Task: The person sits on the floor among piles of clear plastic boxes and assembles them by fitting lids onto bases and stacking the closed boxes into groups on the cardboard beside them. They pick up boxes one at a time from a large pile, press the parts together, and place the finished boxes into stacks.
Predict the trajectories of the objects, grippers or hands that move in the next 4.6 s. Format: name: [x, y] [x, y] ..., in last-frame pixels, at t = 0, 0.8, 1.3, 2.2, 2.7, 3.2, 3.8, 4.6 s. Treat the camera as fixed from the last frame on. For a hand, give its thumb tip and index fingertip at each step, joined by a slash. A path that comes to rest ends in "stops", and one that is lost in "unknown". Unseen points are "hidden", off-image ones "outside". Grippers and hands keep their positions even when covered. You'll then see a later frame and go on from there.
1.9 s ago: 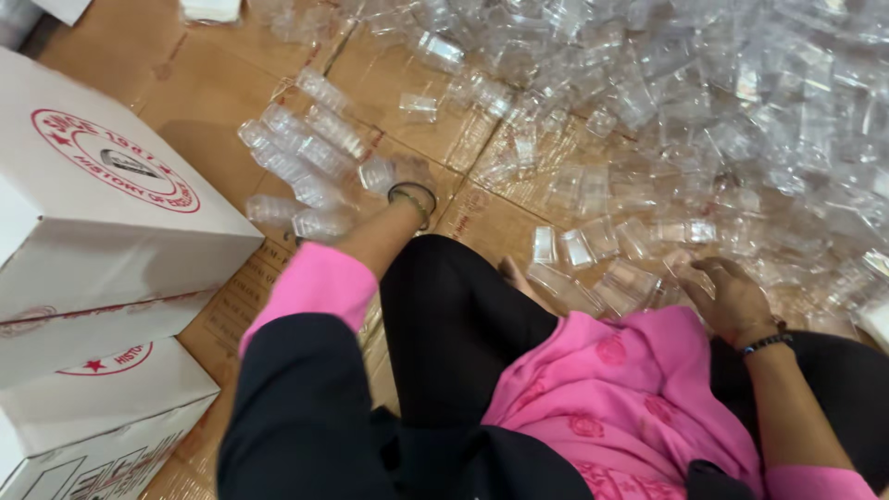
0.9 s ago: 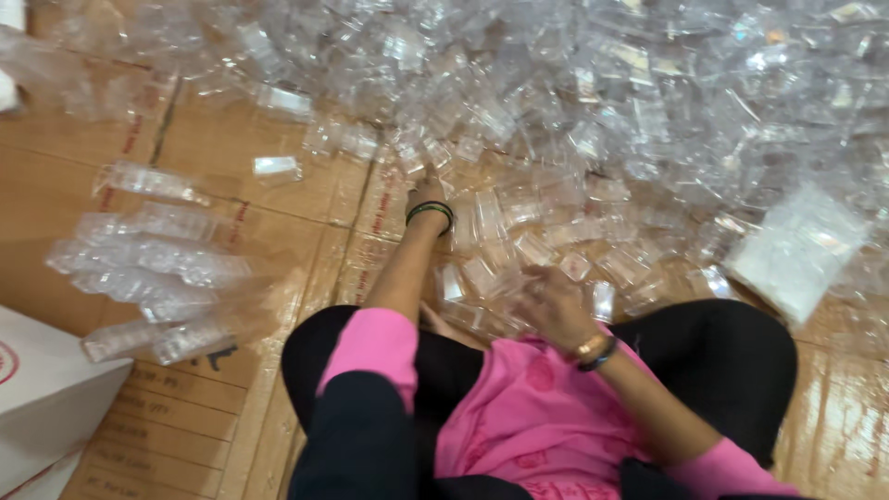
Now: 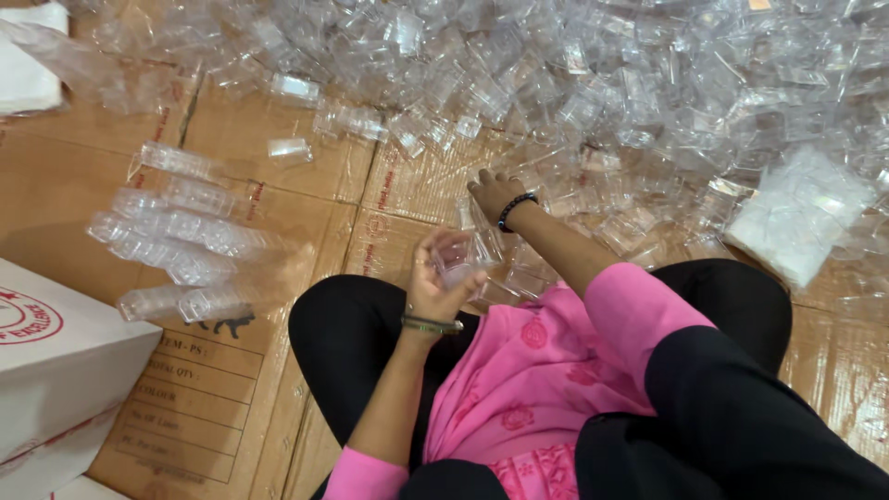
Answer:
stack of clear plastic boxes: [463, 258] [487, 340] [482, 315] [482, 306] [317, 341] [233, 346] [203, 334] [203, 334]
left hand: [480, 274]/[444, 227] [504, 336]/[482, 278] [485, 317]/[471, 272] [425, 271]/[458, 250] [266, 325]/[311, 306] [229, 327]/[248, 314] [476, 363]/[458, 312] [528, 354]/[526, 293]
right hand: [484, 200]/[473, 185] [508, 290]/[497, 279] [528, 247]/[520, 242] [489, 362]/[516, 300] [503, 324]/[515, 280] [471, 191]/[474, 187] [493, 318]/[496, 318] [547, 323]/[534, 300]

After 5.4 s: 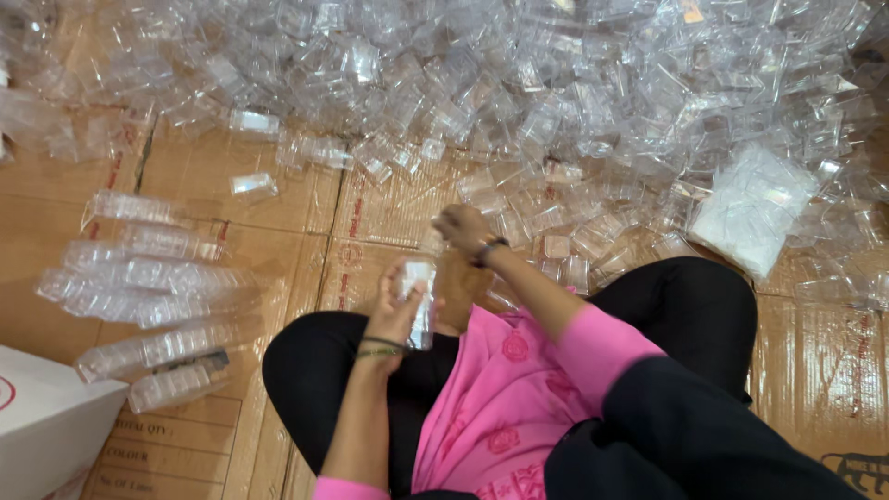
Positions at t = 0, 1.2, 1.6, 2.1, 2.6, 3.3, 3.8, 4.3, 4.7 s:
stack of clear plastic boxes: [415, 303] [467, 306] [472, 303] [316, 355] [185, 373] [139, 376] stops
stack of clear plastic boxes: hidden hidden hidden hidden hidden hidden [438, 280] [456, 271] [444, 281]
left hand: [422, 284]/[405, 260] [473, 285]/[464, 249] [434, 259]/[481, 260] [282, 341]/[321, 320] [211, 362]/[215, 343] [486, 312]/[496, 273] [444, 276]/[428, 249] [468, 276]/[447, 240] [454, 256]/[443, 237]
right hand: [435, 225]/[443, 226] [521, 225]/[516, 232] [510, 242]/[485, 244] [494, 265]/[496, 230] [522, 237]/[524, 224] [480, 256]/[473, 249] [478, 223]/[485, 233] [473, 248]/[473, 257] [558, 126]/[554, 122]

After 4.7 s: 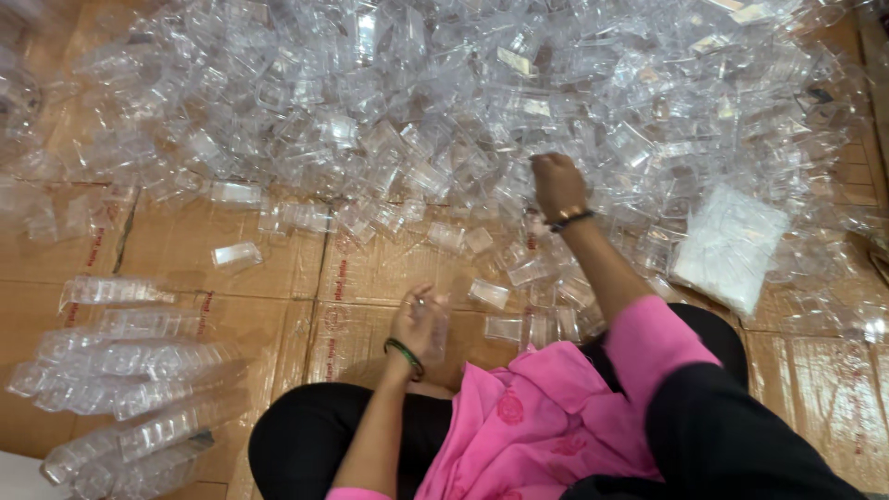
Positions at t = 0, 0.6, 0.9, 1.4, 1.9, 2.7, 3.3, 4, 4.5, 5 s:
stack of clear plastic boxes: [432, 328] [434, 319] [455, 328] [427, 331] [467, 360] [438, 383] [227, 474] [116, 464] stops
stack of clear plastic boxes: hidden hidden hidden hidden hidden hidden hidden [434, 374] [387, 310] [412, 320]
left hand: [441, 303]/[429, 283] [438, 302]/[428, 286] [469, 320]/[451, 284] [390, 286]/[431, 280] [452, 322]/[438, 284] [367, 330]/[410, 304] [209, 452]/[221, 433] [405, 391]/[380, 355] [395, 294]/[379, 285] [406, 293]/[391, 273]
right hand: [532, 171]/[528, 167] [467, 186]/[476, 178] [480, 295]/[485, 305] [451, 237]/[455, 217] [465, 274]/[446, 275] [447, 435]/[463, 362] [508, 309]/[531, 299] [469, 358]/[459, 345] [422, 184]/[412, 156] [404, 252]/[408, 251]

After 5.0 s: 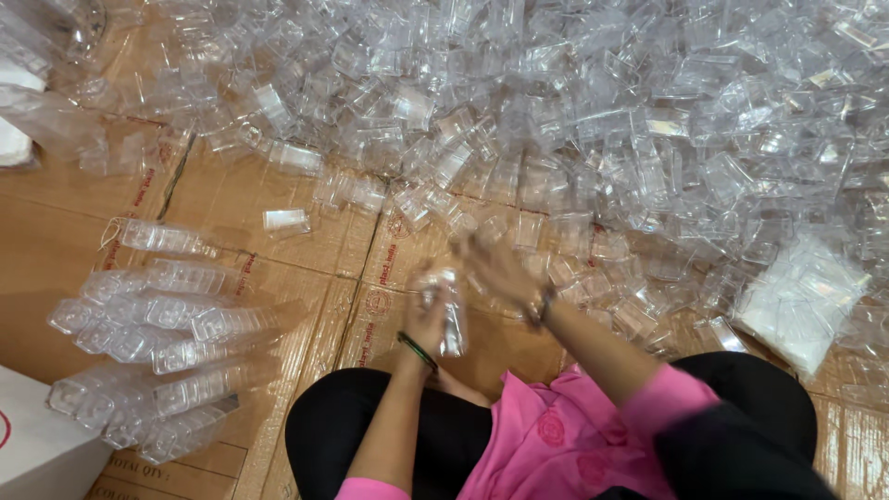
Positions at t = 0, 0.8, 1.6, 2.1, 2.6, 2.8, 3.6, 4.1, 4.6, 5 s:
stack of clear plastic boxes: [443, 311] [446, 321] [478, 341] [530, 377] [508, 397] [404, 453] [161, 466] stops
stack of clear plastic boxes: hidden hidden hidden hidden hidden hidden hidden [424, 291] [484, 324] [424, 331]
left hand: [445, 285]/[430, 260] [421, 279]/[440, 263] [425, 293]/[436, 261] [447, 326]/[459, 294] [459, 363]/[440, 315] [393, 391]/[379, 356] [199, 435]/[217, 421] [444, 291]/[417, 262] [485, 344]/[456, 284] [383, 297]/[410, 272]
right hand: [455, 244]/[457, 242] [486, 239]/[483, 229] [505, 345]/[494, 301] [566, 365]/[521, 362] [546, 376]/[515, 361] [467, 430]/[453, 391] [498, 270]/[514, 237] [481, 193]/[493, 165] [505, 298]/[492, 293] [450, 241]/[445, 233]

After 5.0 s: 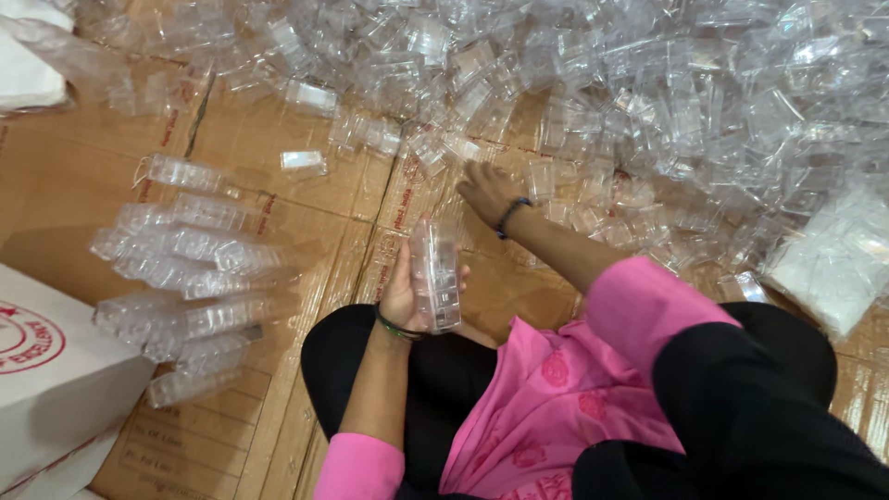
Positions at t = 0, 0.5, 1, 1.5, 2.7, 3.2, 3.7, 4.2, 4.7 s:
stack of clear plastic boxes: [439, 276] [501, 336] [532, 322] [563, 360] [465, 423] [229, 422] [208, 406] stops
stack of clear plastic boxes: hidden hidden hidden hidden hidden hidden [472, 240] [387, 232] [347, 228]
left hand: [401, 243]/[428, 220] [471, 282]/[491, 262] [447, 264]/[485, 267] [489, 340]/[498, 297] [493, 406]/[449, 333] [262, 382]/[225, 391] [313, 361]/[269, 346] [408, 224]/[372, 210] [355, 201]/[335, 205]
right hand: [472, 193]/[466, 185] [576, 233]/[574, 220] [554, 293]/[550, 284] [581, 347]/[589, 268] [512, 381]/[504, 319] [545, 214]/[546, 197] [487, 231]/[484, 225] [431, 151]/[433, 163] [389, 151]/[396, 136]

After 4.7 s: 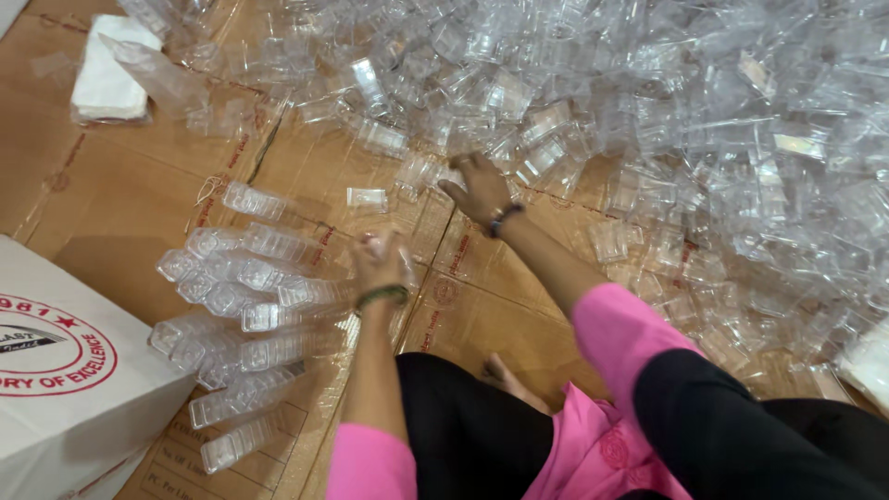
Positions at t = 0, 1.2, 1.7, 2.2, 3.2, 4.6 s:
stack of clear plastic boxes: [388, 260] [570, 416] [537, 380] [569, 397] [532, 435] [292, 435]
left hand: [399, 234]/[379, 235] [573, 405]/[553, 334] [537, 402]/[505, 334] [504, 336]/[547, 313] [453, 347]/[498, 324] [534, 372]/[502, 325]
right hand: [441, 190]/[449, 176] [588, 340]/[559, 319] [578, 312]/[565, 298] [600, 425]/[583, 362] outside/[561, 449] [547, 309]/[542, 281]

